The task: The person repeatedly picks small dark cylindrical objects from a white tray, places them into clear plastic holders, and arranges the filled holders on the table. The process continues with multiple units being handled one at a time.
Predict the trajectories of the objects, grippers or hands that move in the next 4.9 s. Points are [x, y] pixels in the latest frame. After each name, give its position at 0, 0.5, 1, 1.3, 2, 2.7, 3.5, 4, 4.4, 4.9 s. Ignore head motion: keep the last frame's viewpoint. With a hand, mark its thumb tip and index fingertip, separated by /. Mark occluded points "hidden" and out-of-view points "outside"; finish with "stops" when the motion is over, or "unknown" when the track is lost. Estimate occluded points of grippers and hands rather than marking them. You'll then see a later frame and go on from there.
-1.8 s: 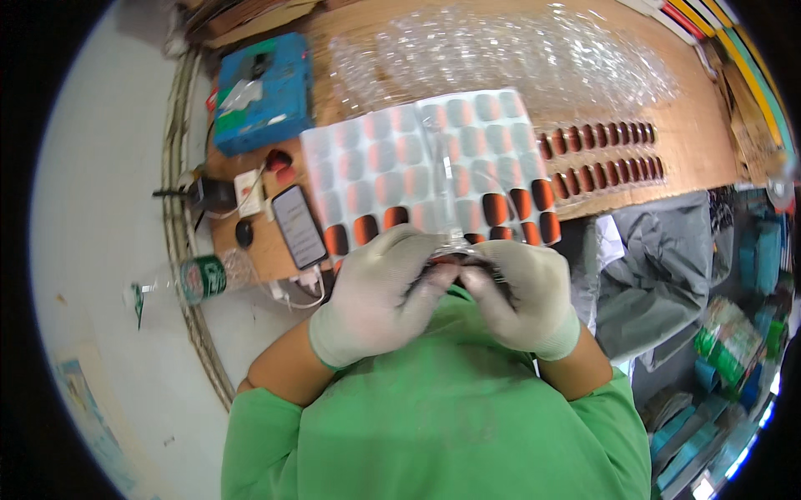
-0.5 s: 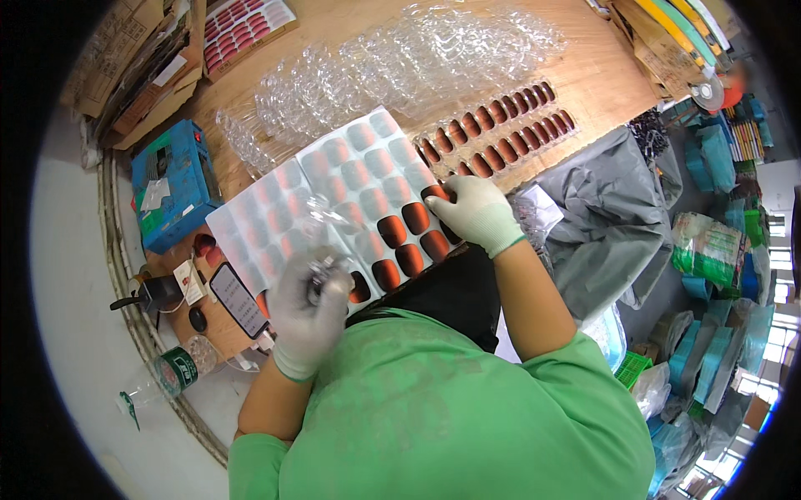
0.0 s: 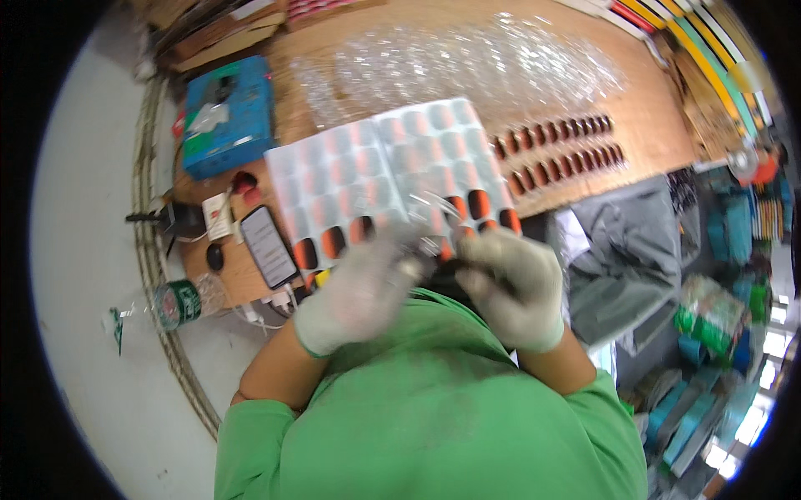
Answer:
clear-framed sunglasses: [423, 244] [399, 276] [630, 383] [405, 306] [379, 292] [422, 268] [388, 318] [469, 249] [408, 259] [416, 276]
brown gradient lens: [464, 260] [397, 295] [629, 421] [388, 336] [385, 306] [437, 273] [414, 331] [459, 278] [410, 276] hidden
brown gradient lens: [305, 254] [305, 254] [305, 254] [305, 254] [305, 254] [305, 254] [302, 247] [300, 243] [361, 271] [422, 283]
left hand: [411, 267]/[419, 233] [389, 313]/[390, 283] [563, 401]/[583, 387] [399, 338]/[401, 314] [379, 322]/[385, 296] [420, 290]/[417, 267] [316, 265]/[304, 252] [303, 251]/[295, 243] [384, 275]/[386, 262] [403, 294]/[411, 273]
right hand: [474, 260]/[462, 239] [454, 292]/[443, 278] [290, 349]/[277, 353] [428, 264]/[418, 266] [420, 310]/[422, 289] [451, 280]/[449, 266] [426, 330]/[436, 316] [459, 283]/[459, 209] [421, 299]/[414, 283] [436, 295]/[417, 287]

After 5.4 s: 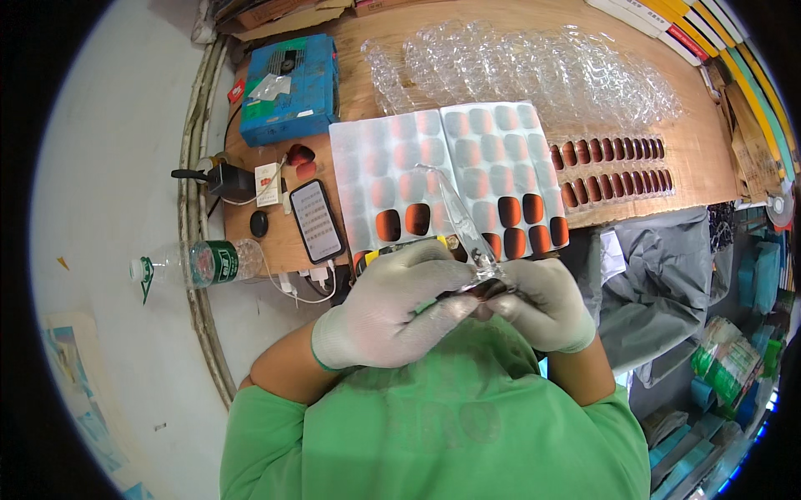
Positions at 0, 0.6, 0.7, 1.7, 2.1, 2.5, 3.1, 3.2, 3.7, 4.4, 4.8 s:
clear-framed sunglasses: [482, 282] [469, 285] [470, 258] [477, 275] [467, 270] [481, 260] [664, 171] [666, 173] stops
clear-framed sunglasses: hidden hidden hidden hidden hidden hidden [360, 73] [356, 65] [371, 124] [477, 229] [480, 265]
brown gradient lens: [482, 290] [481, 291] [485, 263] [480, 285] [465, 276] [496, 255] hidden hidden hidden hidden hidden
brown gradient lens: [532, 207] [532, 207] [532, 207] [532, 207] [532, 207] [532, 207] [532, 207] [532, 207] [531, 206] [494, 232] [496, 271]
left hand: [472, 310]/[474, 287] [461, 299]/[471, 282] [464, 271]/[471, 259] [464, 289]/[464, 280] [466, 291]/[461, 273] [488, 277]/[485, 259] [369, 67]/[369, 74] [365, 63]/[366, 68] [387, 151]/[378, 139] [473, 249]/[472, 230] [473, 289]/[474, 271]
right hand: [491, 302]/[477, 286] [488, 302]/[478, 291] [488, 284]/[485, 277] [485, 299]/[468, 279] [478, 295]/[477, 280] [499, 278]/[506, 270] [669, 151]/[667, 162] [668, 151]/[668, 162] [533, 215]/[542, 199] [502, 250]/[507, 226] [512, 278]/[511, 271]

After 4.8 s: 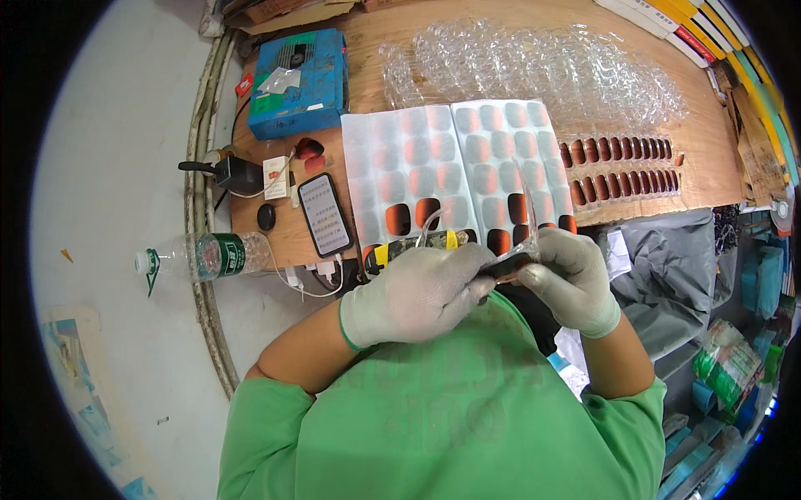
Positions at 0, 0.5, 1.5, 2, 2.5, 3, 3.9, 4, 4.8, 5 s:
clear-framed sunglasses: [491, 260] [492, 267] [478, 272] [457, 308] [482, 220] [492, 244] [472, 258] [469, 252] [701, 169] [683, 173]
brown gradient lens: [507, 266] [511, 270] [498, 274] [467, 311] [510, 249] [488, 254] [510, 272] [507, 270] hidden hidden
brown gradient lens: [398, 219] [398, 219] [398, 219] [398, 219] [397, 215] [432, 243] [470, 259] [466, 254] hidden hidden
left hand: [484, 284]/[485, 266] [480, 285]/[484, 268] [471, 291]/[475, 266] [442, 317]/[454, 291] [402, 218]/[380, 204] [464, 252]/[456, 238] [476, 271]/[475, 249] [478, 266]/[475, 247] [512, 212]/[516, 194] [516, 203]/[520, 186]
right hand: [522, 273]/[522, 267] [524, 280]/[516, 272] [500, 284]/[506, 270] [477, 308]/[486, 281] [525, 265]/[525, 244] [486, 280]/[482, 251] [494, 281]/[492, 264] [492, 279]/[493, 264] [691, 164]/[702, 169] [677, 169]/[683, 172]

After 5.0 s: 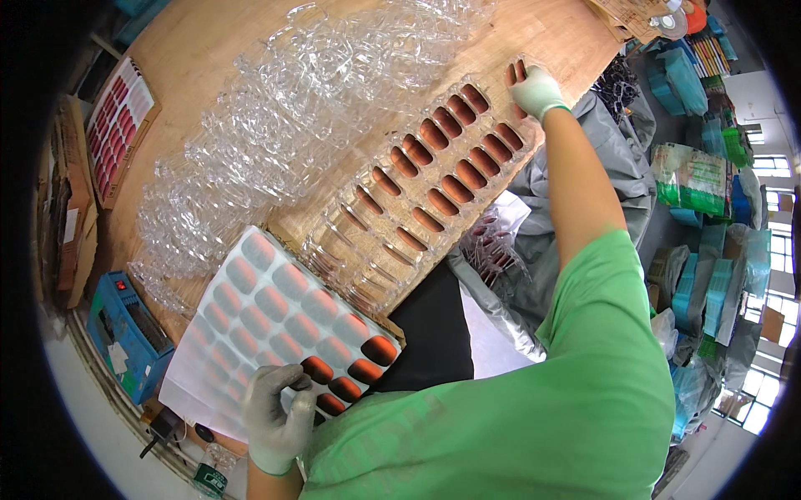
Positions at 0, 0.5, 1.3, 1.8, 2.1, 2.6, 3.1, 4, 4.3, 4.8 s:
clear-framed sunglasses: [516, 91] [490, 117] [429, 167] [417, 178] [428, 163] [436, 170] [411, 180] hidden hidden hidden
clear-framed sunglasses: [528, 81] [498, 110] [436, 158] [426, 170] [437, 155] [446, 160] [421, 170] [422, 188] stops
row of clear-framed sunglasses: [413, 190] [419, 179] [388, 214] [378, 218] [376, 216] [387, 210] [373, 214] [372, 242] stops
left hand: [301, 392]/[292, 372] [383, 275]/[377, 215] [421, 268]/[396, 180] [408, 276]/[384, 193] [320, 396]/[264, 343] [286, 461]/[243, 416] [303, 470]/[267, 433] [296, 477]/[269, 453] [309, 493]/[287, 471] [313, 476]/[294, 459]
right hand: [517, 83]/[527, 78] [478, 108]/[482, 101] [405, 175]/[419, 134] [397, 164]/[409, 151] [427, 161]/[428, 120] [441, 143]/[439, 131] [387, 176]/[414, 137] [353, 283]/[348, 261] [298, 369]/[290, 354] [338, 352]/[331, 328]

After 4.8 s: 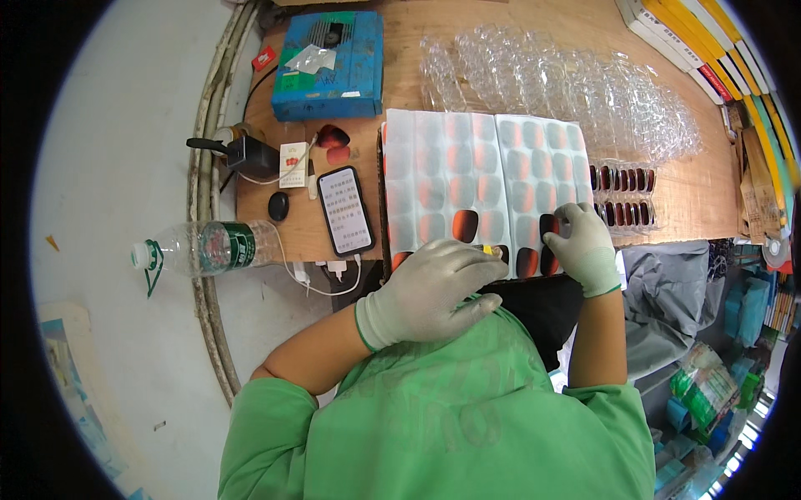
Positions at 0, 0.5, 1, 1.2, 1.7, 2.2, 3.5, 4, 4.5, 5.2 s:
clear-framed sunglasses: hidden hidden [414, 54] [407, 16] [492, 209] [516, 261] [505, 268] [539, 222] [539, 253] [546, 246]
brown gradient lens: [548, 227] [548, 227] [548, 227] [549, 232] [569, 226] [535, 265] [521, 273] [557, 255] [533, 267] [546, 262]
brown gradient lens: [466, 225] [466, 225] [466, 225] [466, 225] [466, 225] [466, 225] [466, 225] [463, 224] [488, 260] [497, 272]
camouflage and yellow utility knife: [454, 260] [454, 260] [454, 260] [454, 260] [454, 260] [454, 260] [454, 260] [454, 260] [453, 244] [451, 220]
left hand: [488, 304]/[499, 270] [468, 143]/[456, 108] [427, 50]/[422, 57] [434, 29]/[421, 26] [495, 236]/[498, 219] [507, 283]/[507, 265] [490, 297]/[504, 265] [465, 231]/[438, 210] [518, 270]/[504, 256] [444, 243]/[451, 217]
right hand: [553, 236]/[561, 219] [552, 220]/[556, 202] [547, 244]/[553, 223] [554, 232]/[561, 220] [570, 236]/[577, 216] [539, 273]/[552, 257] [514, 291]/[530, 259] [561, 275]/[565, 270] [544, 285]/[551, 230] [531, 271]/[534, 255]

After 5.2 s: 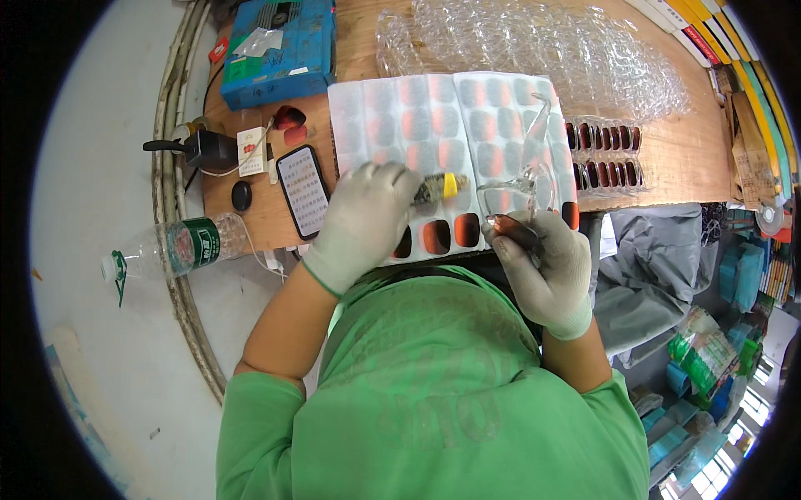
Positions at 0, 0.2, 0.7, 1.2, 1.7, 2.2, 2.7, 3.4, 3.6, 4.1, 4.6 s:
clear-framed sunglasses: [516, 212] [500, 229] [472, 250] [470, 263] [479, 260] [483, 267] [500, 263] [466, 262] [501, 212] [502, 249] [528, 215]
brown gradient lens: [516, 231] [510, 245] [489, 264] hidden hidden hidden hidden hidden hidden [522, 263] [549, 237]
brown gradient lens: [459, 245] [462, 249] [469, 259] [470, 273] [478, 268] [483, 277] [500, 273] [460, 271] [490, 221] [494, 251] [529, 216]
left hand: [409, 217]/[413, 187] [434, 222]/[432, 186] [448, 266]/[454, 250] [440, 280]/[457, 256] [446, 277]/[454, 255] [451, 283]/[467, 260] [470, 291]/[470, 271] [458, 279]/[469, 260] [504, 240]/[507, 222] [486, 263]/[488, 237] [494, 213]/[489, 162]
right hand: [500, 242]/[503, 223] [484, 254]/[489, 234] [482, 284]/[467, 268] [487, 291]/[467, 277] [493, 280]/[475, 265] [489, 295]/[477, 282] [512, 278]/[496, 267] [488, 274]/[476, 256] [510, 240]/[499, 225] [501, 261]/[501, 248] [550, 224]/[552, 210]

